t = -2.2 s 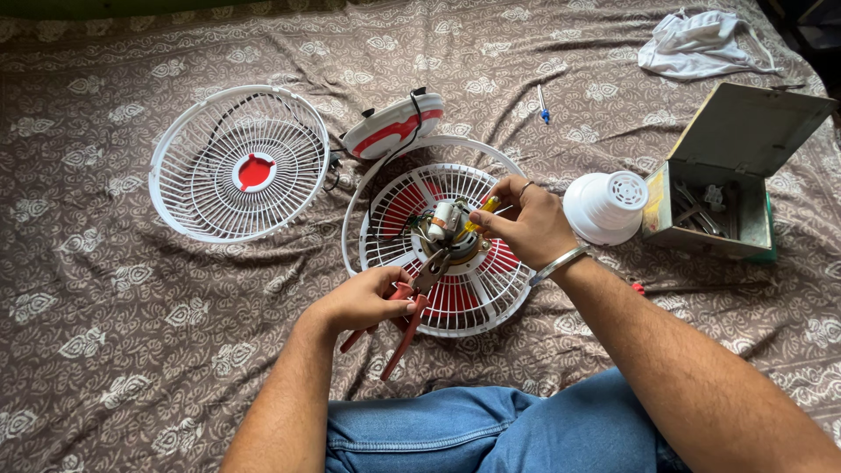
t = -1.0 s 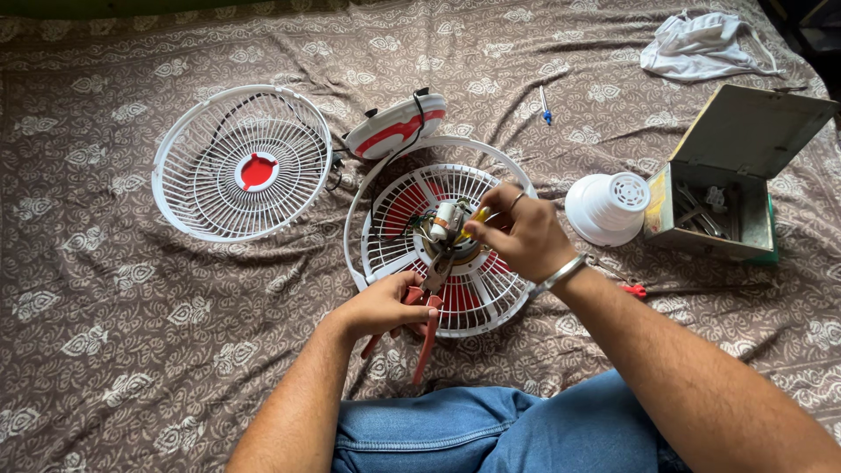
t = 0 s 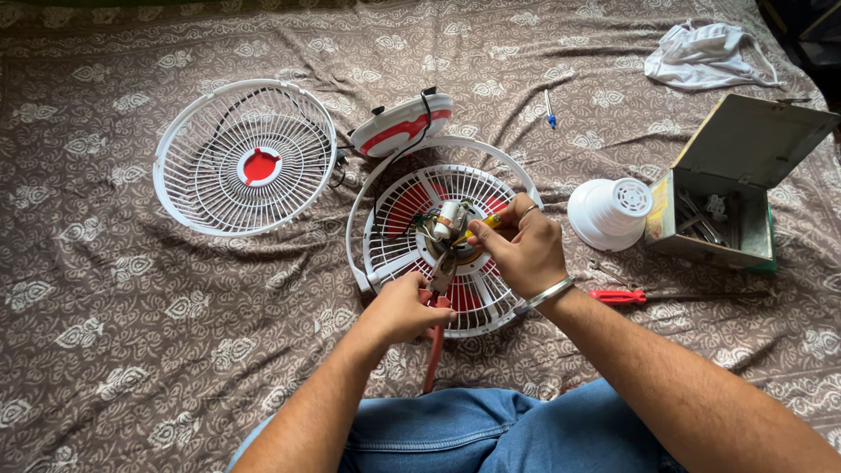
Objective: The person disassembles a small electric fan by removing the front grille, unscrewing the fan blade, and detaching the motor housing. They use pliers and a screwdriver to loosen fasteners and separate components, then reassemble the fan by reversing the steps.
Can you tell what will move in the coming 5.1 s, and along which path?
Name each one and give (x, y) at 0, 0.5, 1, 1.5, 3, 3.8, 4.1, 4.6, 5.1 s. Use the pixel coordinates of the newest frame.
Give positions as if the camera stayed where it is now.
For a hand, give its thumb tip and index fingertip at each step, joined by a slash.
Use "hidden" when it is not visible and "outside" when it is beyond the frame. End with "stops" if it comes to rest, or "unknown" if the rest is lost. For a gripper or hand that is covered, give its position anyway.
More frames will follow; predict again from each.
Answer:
small yellow screwdriver: (478, 230) (459, 230) (413, 211) (490, 241) (419, 204) (539, 223) (522, 239) (517, 241) (512, 245)
left hand: (448, 316)/(433, 299) (450, 314)/(433, 289) (449, 315)/(438, 295) (454, 313)/(435, 290) (449, 311)/(429, 288) (458, 324)/(440, 287) (460, 320)/(442, 290) (460, 311)/(454, 291) (463, 312)/(463, 308)
right hand: (477, 224)/(495, 224) (445, 236)/(473, 227) (409, 220)/(420, 201) (506, 235)/(513, 229) (418, 217)/(425, 198) (549, 218)/(559, 210) (531, 229)/(539, 220) (525, 236)/(532, 224) (519, 240)/(526, 227)

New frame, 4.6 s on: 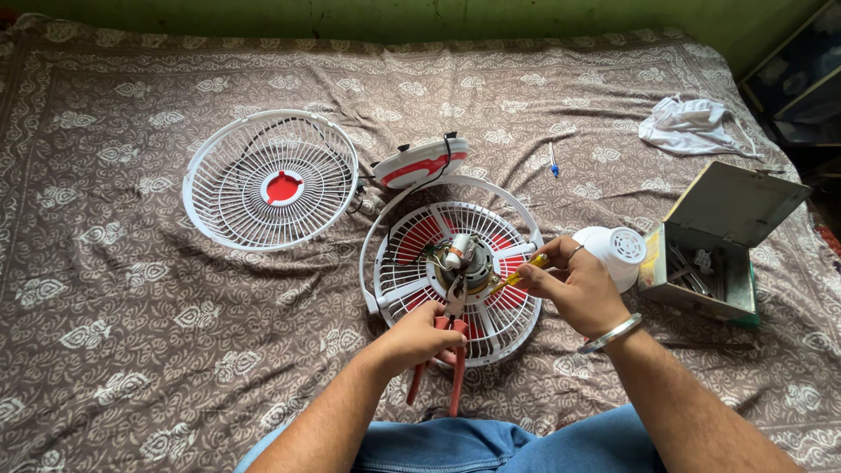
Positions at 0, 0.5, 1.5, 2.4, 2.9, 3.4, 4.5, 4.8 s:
red-handled pliers: (448, 336) (450, 339) (344, 294) (341, 302) stops
small yellow screwdriver: (519, 275) (515, 278) (560, 281) stops
small metal wrench: hidden hidden hidden (481, 293) (470, 298) stops
left hand: (461, 340)/(455, 320) (463, 340)/(462, 337) (361, 288)/(334, 280) (423, 291)/(412, 266) (442, 309)/(443, 283) (449, 308)/(447, 300) (450, 329)/(437, 272) (449, 329)/(438, 271)
right hand: (528, 270)/(534, 260) (522, 274)/(528, 262) (610, 278)/(605, 277) (482, 286)/(476, 285) (471, 287)/(466, 290) (469, 293)/(467, 281) (477, 311)/(472, 318) (474, 310)/(470, 319)

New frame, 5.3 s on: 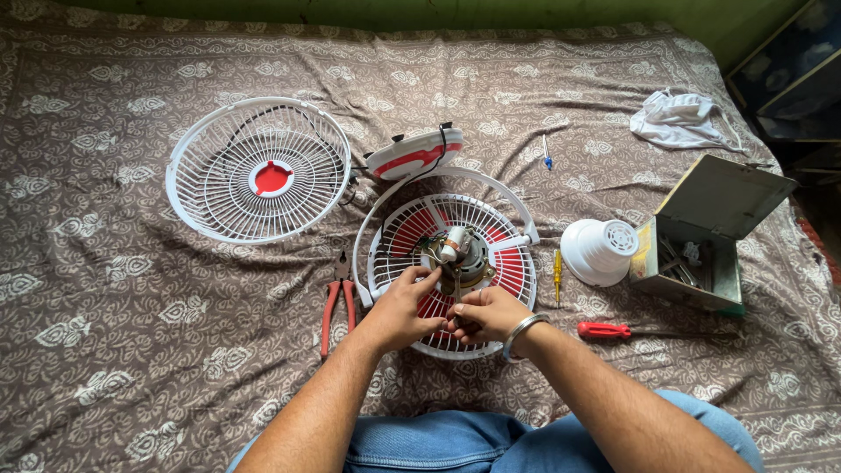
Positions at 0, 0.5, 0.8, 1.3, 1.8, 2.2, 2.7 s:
small metal wrench: (457, 294) (444, 295) (443, 294) (477, 286) (469, 294) (454, 293) (471, 285)
left hand: (443, 324)/(437, 268) (421, 319)/(437, 268) (418, 316)/(438, 268) stops
right hand: (458, 306)/(451, 315) (441, 303)/(439, 312) (440, 302)/(437, 312) (485, 289)/(479, 300) (471, 305)/(467, 311) (452, 301)/(447, 310) (476, 290)/(472, 305)

